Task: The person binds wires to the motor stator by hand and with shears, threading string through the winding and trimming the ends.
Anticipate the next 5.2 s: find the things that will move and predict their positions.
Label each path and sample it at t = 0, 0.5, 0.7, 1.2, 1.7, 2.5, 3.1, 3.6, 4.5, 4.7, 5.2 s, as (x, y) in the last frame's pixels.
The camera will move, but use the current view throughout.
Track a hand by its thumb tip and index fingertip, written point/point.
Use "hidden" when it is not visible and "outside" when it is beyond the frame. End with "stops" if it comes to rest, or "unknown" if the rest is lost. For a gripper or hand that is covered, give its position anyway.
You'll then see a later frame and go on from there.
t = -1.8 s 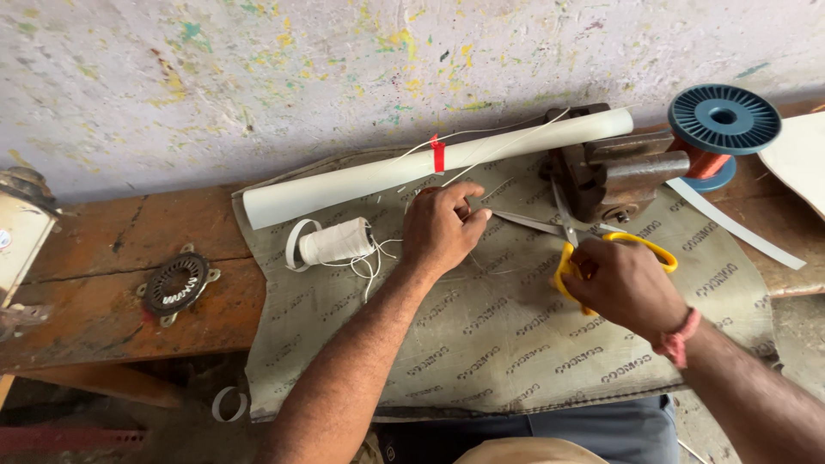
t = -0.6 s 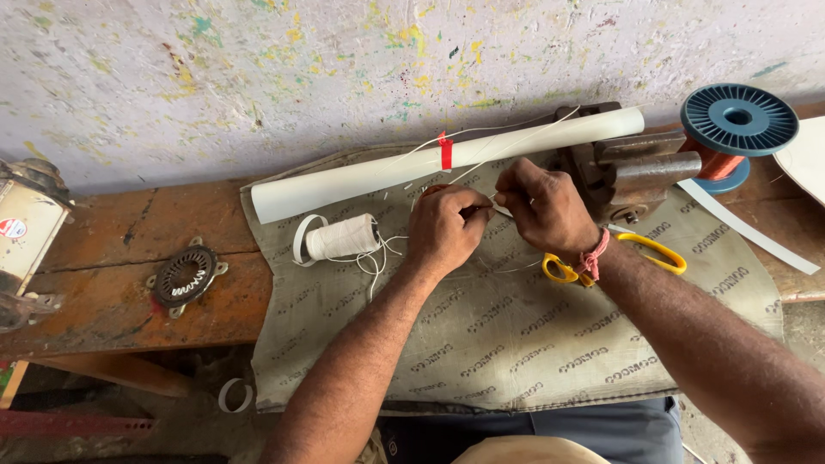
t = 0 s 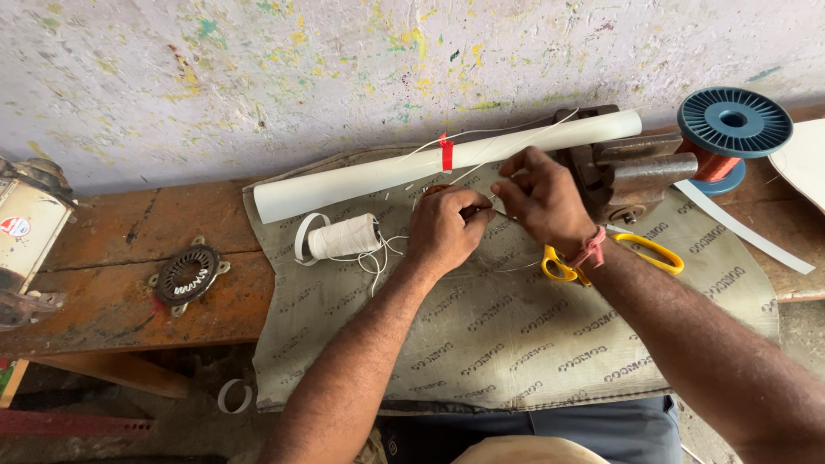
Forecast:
copper-wound motor stator: (437, 193) (455, 211) (453, 220) (462, 223) (463, 237) (455, 216) (454, 211) (452, 217) (450, 220) (449, 213) (449, 213)
short white sleeve piece: (487, 209) (473, 219) (463, 205) (469, 200) (466, 203) (462, 208) (471, 213) (454, 215) stops
left hand: (491, 210)/(486, 209) (467, 227)/(460, 220) (456, 215)/(455, 216) (470, 195)/(460, 200) (480, 196)/(468, 194) (452, 214)/(446, 213) (471, 216)/(463, 216) (449, 236)/(447, 205) (433, 219)/(443, 223) (431, 212)/(445, 207) (415, 234)/(426, 221)
right hand: (498, 188)/(507, 177) (517, 217)/(520, 201) (511, 216)/(517, 206) (513, 217)/(520, 216) (513, 217)/(520, 214) (512, 217)/(519, 214) (509, 220)/(518, 216) (506, 207)/(506, 188) (461, 234)/(461, 214) (475, 301)/(460, 286) (501, 308)/(492, 292)

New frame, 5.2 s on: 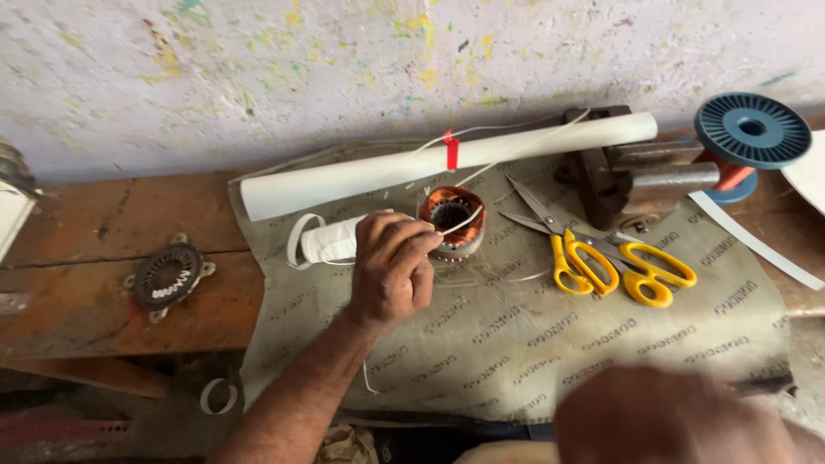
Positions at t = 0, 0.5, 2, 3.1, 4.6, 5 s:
yellow-handled scissors: (556, 232) (559, 239) (497, 219) (498, 165) (495, 180) (487, 183)
long white insulation sleeve: (485, 128) (498, 128) (521, 108) (539, 77) (501, 106) (503, 113)
left hand: (417, 248)/(429, 235) (442, 156)/(446, 152) (399, 88)/(482, 119) (447, 82)/(452, 79) (402, 244)/(389, 229) (453, 123)/(443, 110)
right hand: (518, 344)/(505, 322) (565, 277)/(572, 266) (544, 271)/(509, 221) (542, 217)/(503, 170) (538, 218)/(502, 177) (534, 224)/(495, 182)

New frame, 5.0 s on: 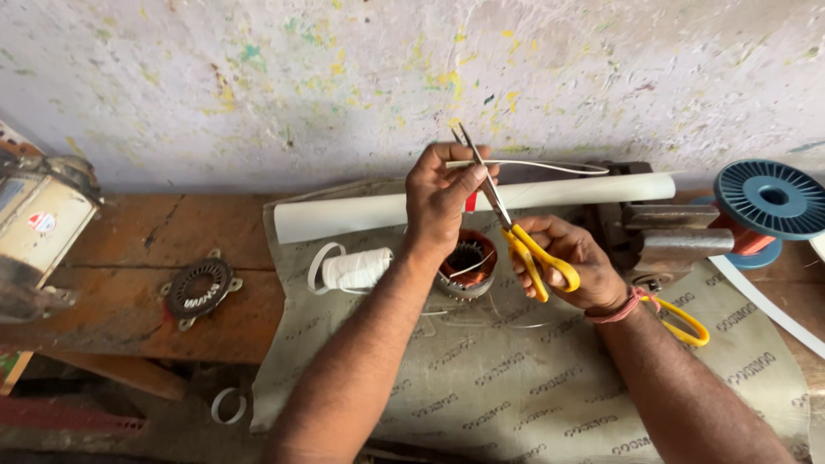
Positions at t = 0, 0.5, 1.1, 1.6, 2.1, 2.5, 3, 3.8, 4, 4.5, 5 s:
yellow-handled scissors: (508, 227) (511, 221) (518, 222) (515, 225) (517, 220) (505, 231) (506, 235) (507, 232) (507, 234) (509, 246) (512, 220)
long white insulation sleeve: (528, 162) (553, 143) (556, 145) (567, 127) (542, 146) (508, 173) (522, 168) (543, 169) (545, 170) (557, 133) (517, 173)
left hand: (479, 169)/(470, 155) (478, 166)/(473, 157) (481, 162)/(478, 154) (470, 144)/(470, 139) (450, 177)/(452, 172) (414, 295)/(416, 291) (459, 185)/(447, 166) (476, 185)/(468, 176) (475, 183)/(469, 177) (433, 145)/(431, 141) (406, 235)/(406, 238)
right hand: (550, 273)/(516, 226) (559, 268)/(521, 224) (562, 270)/(524, 221) (542, 274)/(518, 227) (550, 269)/(522, 217) (541, 277)/(513, 231) (551, 282)/(514, 233) (553, 284)/(510, 233) (557, 285)/(511, 236) (544, 292)/(507, 245) (545, 270)/(518, 223)

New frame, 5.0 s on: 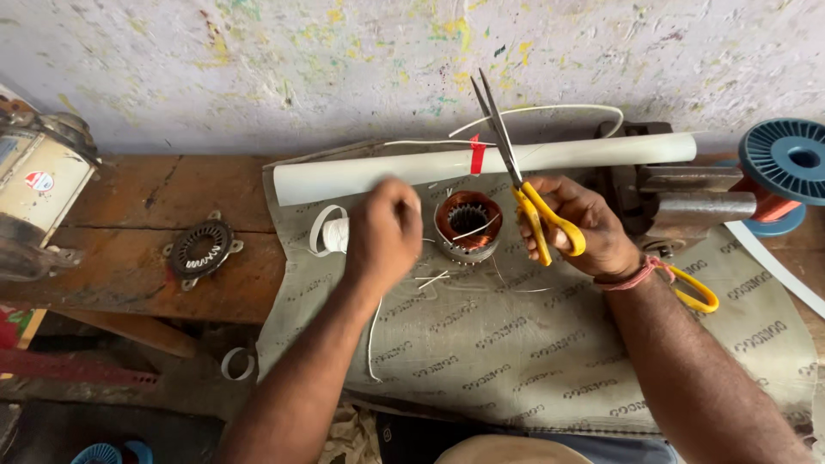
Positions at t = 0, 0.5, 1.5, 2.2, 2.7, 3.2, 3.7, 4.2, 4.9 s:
yellow-handled scissors: (520, 187) (509, 200) (510, 202) (515, 202) (567, 207) (588, 222) (577, 236) (553, 246) (553, 246)
long white insulation sleeve: (541, 107) (541, 107) (541, 129) (549, 130) (523, 152) stops
short white sleeve piece: hidden hidden hidden (451, 133) (468, 212) (483, 287) (579, 256) (617, 251) (601, 246)
left hand: (410, 203)/(410, 205) (436, 186)/(421, 169) (467, 138)/(466, 131) (468, 136)/(469, 130) (397, 182)/(395, 184) (477, 295)/(477, 289) (480, 277)/(496, 263) (488, 268)/(505, 252) (512, 310)/(520, 294)
right hand: (553, 238)/(526, 190) (545, 250)/(516, 203) (552, 254)/(516, 205) (560, 251)/(523, 208) (566, 239)/(578, 210) (584, 254)/(581, 252) (562, 264)/(561, 257) (602, 256)/(603, 249) (586, 245)/(587, 243)

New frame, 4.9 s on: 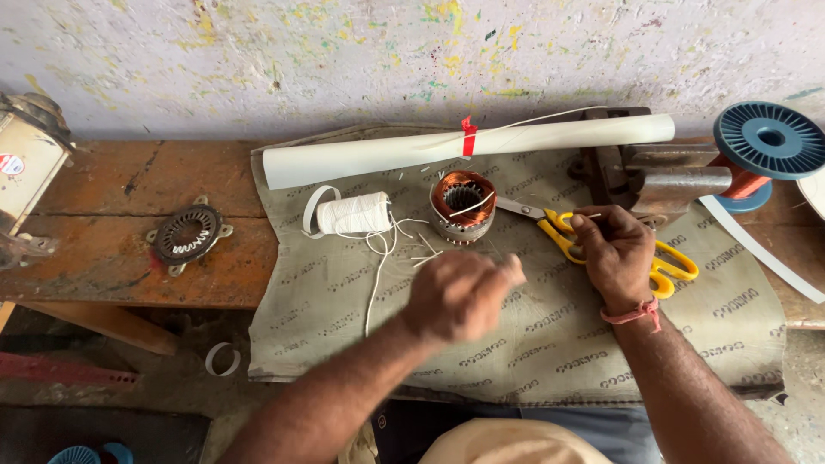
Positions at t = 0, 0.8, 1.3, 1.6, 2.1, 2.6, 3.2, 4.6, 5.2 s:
short white sleeve piece: (589, 217) (594, 235) (562, 272) (560, 277) (562, 279) (563, 280) (559, 282) (520, 256) (519, 254)
left hand: (513, 274)/(521, 257) (515, 241)/(526, 253) (505, 234)/(529, 253) (501, 234)/(524, 253) (505, 237)/(526, 256) (509, 239)/(529, 258) (510, 241)/(532, 264) (507, 250)/(506, 240) (505, 251)/(506, 230)
right hand: (575, 217)/(576, 214) (582, 234)/(584, 225) (563, 274)/(573, 268) (552, 282)/(568, 278) (559, 282)/(574, 277) (561, 288)/(576, 280) (555, 285)/(570, 281) (524, 272)/(535, 264) (527, 278)/(534, 271)

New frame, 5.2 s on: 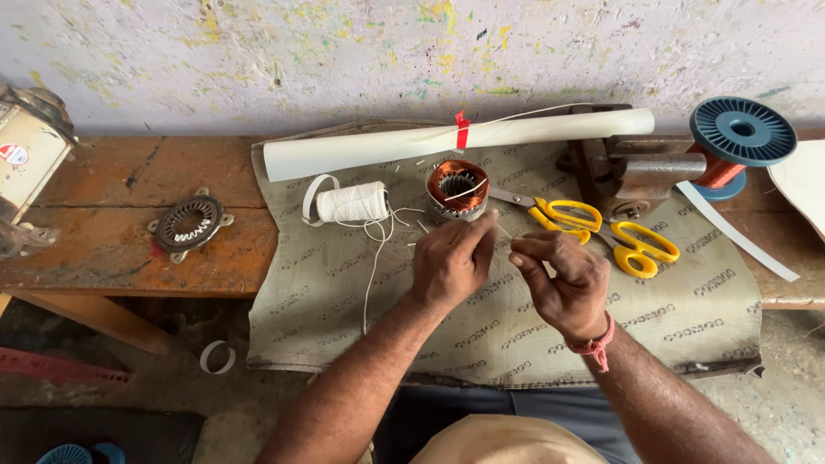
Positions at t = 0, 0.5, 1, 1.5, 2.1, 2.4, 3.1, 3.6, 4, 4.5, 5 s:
copper-wound motor stator: (458, 191) (458, 191) (458, 191) (455, 189) (453, 189) (460, 185) (466, 209) (470, 208) (465, 194) (462, 195) (466, 189)
short white sleeve piece: (465, 192) (465, 192) (465, 192) (465, 192) (465, 192) (465, 192) (465, 192) (465, 192) (465, 192) (467, 193) (481, 168)
short white sleeve piece: (505, 233) (506, 253) (488, 243) (471, 233) (469, 215) (473, 194) (476, 179) (475, 183) hidden hidden hidden
left hand: (493, 233)/(493, 212) (502, 255)/(505, 241) (488, 239)/(487, 227) (470, 231)/(469, 217) (467, 224)/(469, 214) (469, 193)/(473, 187) (475, 173)/(473, 178) (474, 176)/(469, 176) (406, 136)/(402, 130) (443, 148)/(422, 142) (446, 196)/(406, 159)
right hand: (513, 253)/(519, 247) (506, 275)/(511, 261) (489, 280)/(495, 263) (482, 214)/(461, 190) (480, 197)/(463, 192) (476, 196)/(459, 190) (480, 199)/(471, 192) (478, 204)/(469, 195) (522, 215)/(522, 194) (483, 238)/(490, 202) (511, 126)/(471, 141)

